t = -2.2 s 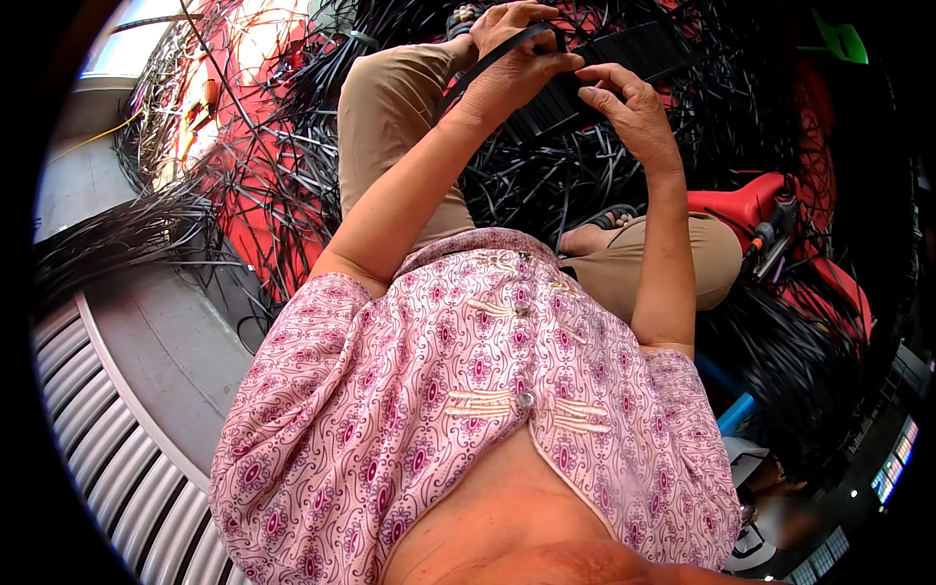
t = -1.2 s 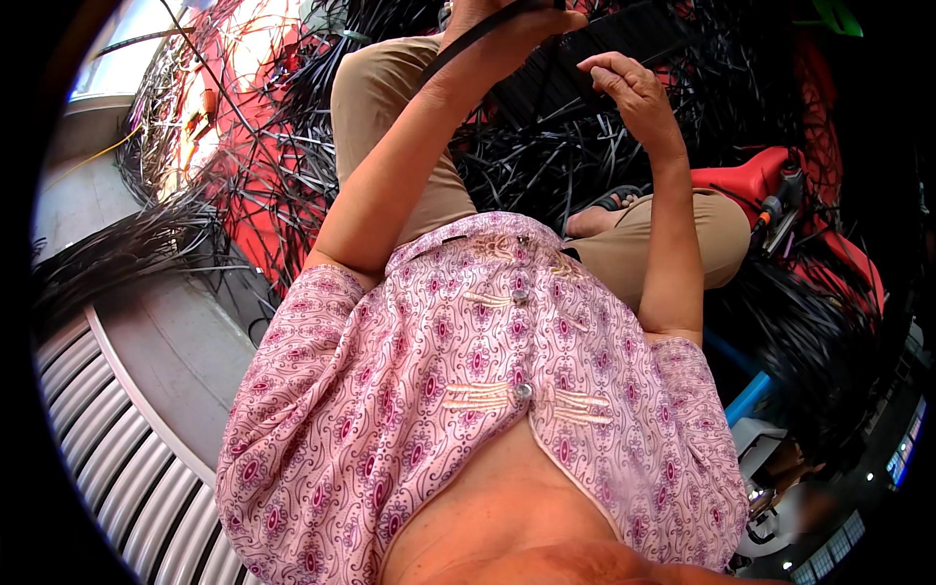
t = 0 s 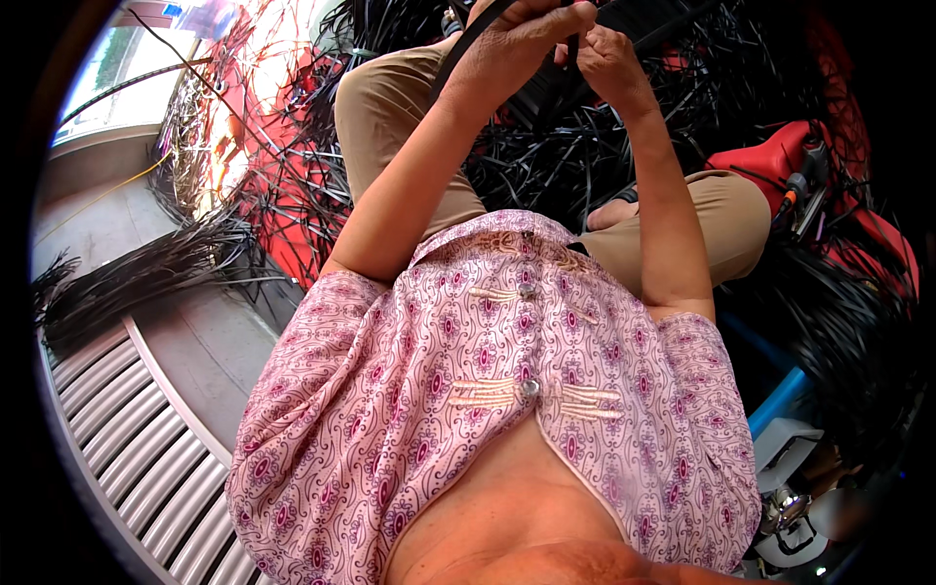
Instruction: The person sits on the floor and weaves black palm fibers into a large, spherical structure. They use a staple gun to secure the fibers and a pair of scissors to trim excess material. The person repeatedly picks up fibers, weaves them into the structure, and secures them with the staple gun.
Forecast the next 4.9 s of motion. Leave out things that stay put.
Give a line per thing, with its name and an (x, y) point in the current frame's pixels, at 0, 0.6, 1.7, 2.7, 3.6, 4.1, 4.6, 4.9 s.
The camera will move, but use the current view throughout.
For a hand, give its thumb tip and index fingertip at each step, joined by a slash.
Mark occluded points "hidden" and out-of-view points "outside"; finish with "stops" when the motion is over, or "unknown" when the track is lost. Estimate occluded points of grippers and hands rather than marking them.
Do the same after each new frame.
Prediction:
black metal frame with woven panel: (622, 26) (633, 32) (592, 32) (554, 40) (560, 28) (568, 29) (574, 30) (584, 26)
flat black weaving strip: (480, 26) (452, 30) (510, 34) (435, 29) (498, 32) stops
left hand: (584, 14)/(584, 26) outside/(589, 5) outside outside (520, 41)/(510, 48) (538, 41)/(531, 56) stops
right hand: (570, 45)/(564, 35) (540, 36)/(551, 22) (524, 56)/(527, 46) (529, 66)/(535, 49) (544, 75)/(548, 66) stops

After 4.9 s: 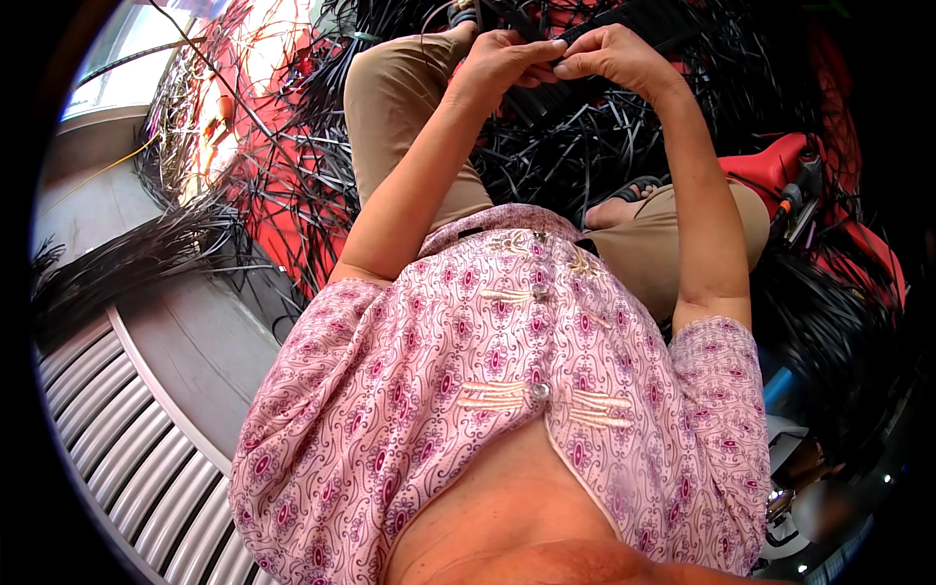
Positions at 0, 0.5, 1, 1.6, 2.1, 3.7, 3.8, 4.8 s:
black metal frame with woven panel: (607, 29) (654, 66) (652, 24) (631, 42) (621, 42) (622, 34) (623, 37) (704, 55)
gray pneumatic staple gun: (804, 183) (804, 183) (809, 185) (862, 212) (660, 206) (426, 229) (472, 218) (871, 220)
flat black weaving strip: (524, 23) (510, 17) (506, 12) (519, 28) (537, 33) (553, 33) (550, 33) (475, 43)
left hand: (561, 46)/(556, 56) (544, 47)/(541, 47) (551, 57)/(545, 64) (567, 55)/(555, 63) (586, 56)/(570, 59) (599, 55)/(585, 59) (599, 54)/(583, 59) (502, 62)/(505, 56)
right hand: (565, 73)/(563, 67) (718, 49)/(726, 33) (784, 187)/(801, 201) (860, 223)/(868, 214) (752, 189)/(755, 175) (707, 142)/(709, 126) (722, 143)/(725, 128) (809, 182)/(831, 194)

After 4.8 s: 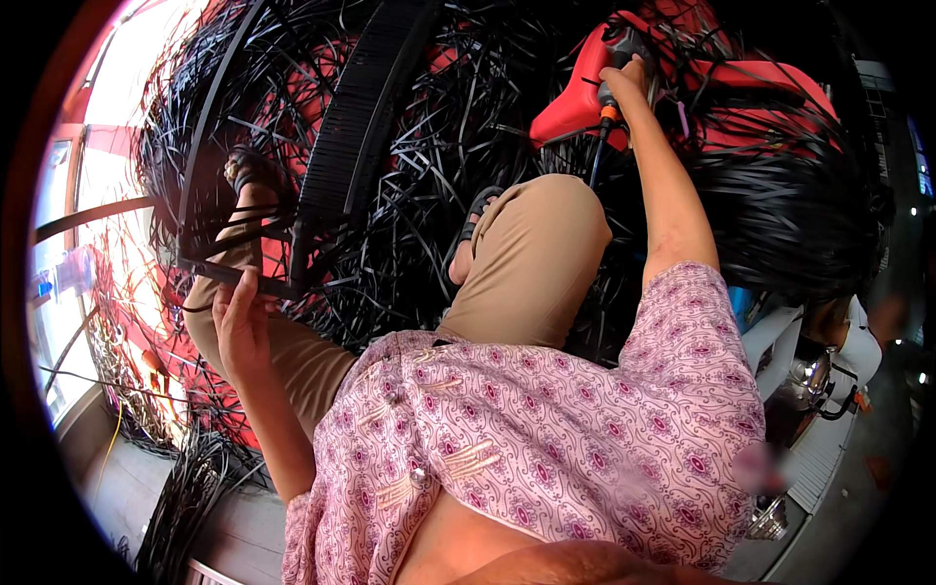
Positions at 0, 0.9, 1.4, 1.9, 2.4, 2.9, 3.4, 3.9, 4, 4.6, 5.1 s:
black metal frame with woven panel: (351, 117) (348, 139) (356, 106) stops
purple-handled scissors: (683, 117) (683, 117) (734, 51) (341, 231) (300, 226) (279, 208) (266, 211) (264, 153) (329, 68) (687, 114) (674, 127)
flat black weaving strip: (219, 285) (197, 315) (180, 329) (170, 365) (149, 322) (147, 378) (144, 390) hidden hidden hidden (354, 346)
left hand: (244, 278)/(247, 267) (217, 276)/(241, 264) (195, 311)/(218, 309) (235, 344)/(270, 282) (174, 286)/(182, 268) (176, 285)/(179, 283) (169, 291)/(177, 288) (120, 304)/(132, 301) (139, 314)/(151, 305) (396, 341)/(396, 342) (426, 360)/(423, 347)
right hand: (601, 70)/(635, 57) (695, 107)/(708, 114) (761, 72)/(760, 80) (314, 354)/(295, 277) (280, 360)/(255, 250) (295, 232)/(232, 213) (255, 228)/(220, 220) (275, 194)/(221, 157) (311, 132)/(300, 44) (685, 61)/(730, 67) (395, 370)/(373, 312)

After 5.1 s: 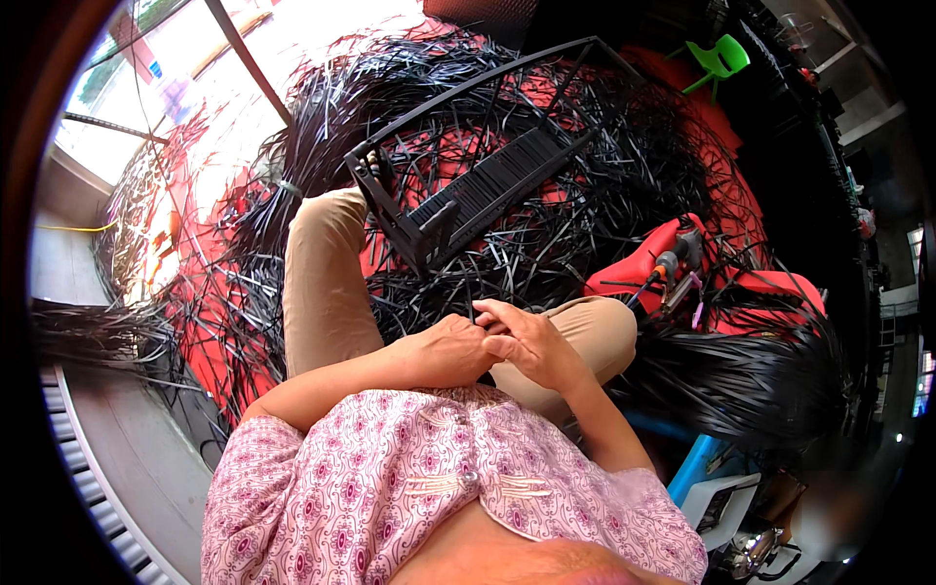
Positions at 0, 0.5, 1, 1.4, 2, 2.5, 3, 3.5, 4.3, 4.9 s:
black metal frame with woven panel: (490, 178) (490, 178) (490, 178) (490, 178) (489, 200) (465, 205) (454, 211) (452, 212) (470, 186) (474, 204)
flat black weaving strip: (471, 312) (545, 315) (613, 317) (610, 307) (594, 281) (599, 296) (611, 309) (612, 303) stops
left hand: (483, 363)/(484, 355) (463, 315)/(451, 314) (448, 354)/(445, 352) (427, 317)/(423, 316) (467, 201)/(448, 192) (444, 190)/(425, 186) (426, 162)/(405, 159) (403, 138)/(377, 142) (426, 130)/(413, 175) (386, 139)/(396, 134)
right hand: (485, 342)/(483, 305) (748, 338)/(744, 323) (615, 338)/(617, 330) (605, 317)/(607, 313) (584, 303)/(586, 299) (583, 309)/(583, 304) (592, 322)/(591, 315) (592, 326)/(592, 322) stops

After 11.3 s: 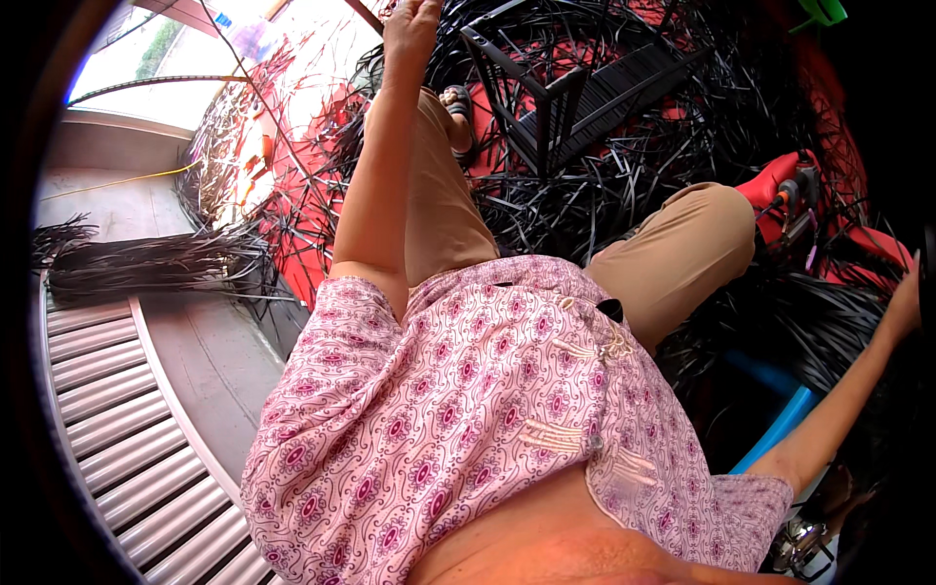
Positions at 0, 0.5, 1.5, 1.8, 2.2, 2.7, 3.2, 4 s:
black metal frame with woven panel: (600, 95) (609, 79) (594, 68) (569, 114) (579, 127) (596, 132) (593, 113) (615, 120)
left hand: outside/(430, 5) (549, 64)/(529, 52) (511, 34)/(500, 17) (483, 92)/(470, 72) (492, 129)/(475, 100) (505, 138)/(509, 107) (497, 110)/(508, 89) (556, 99)/(551, 75)

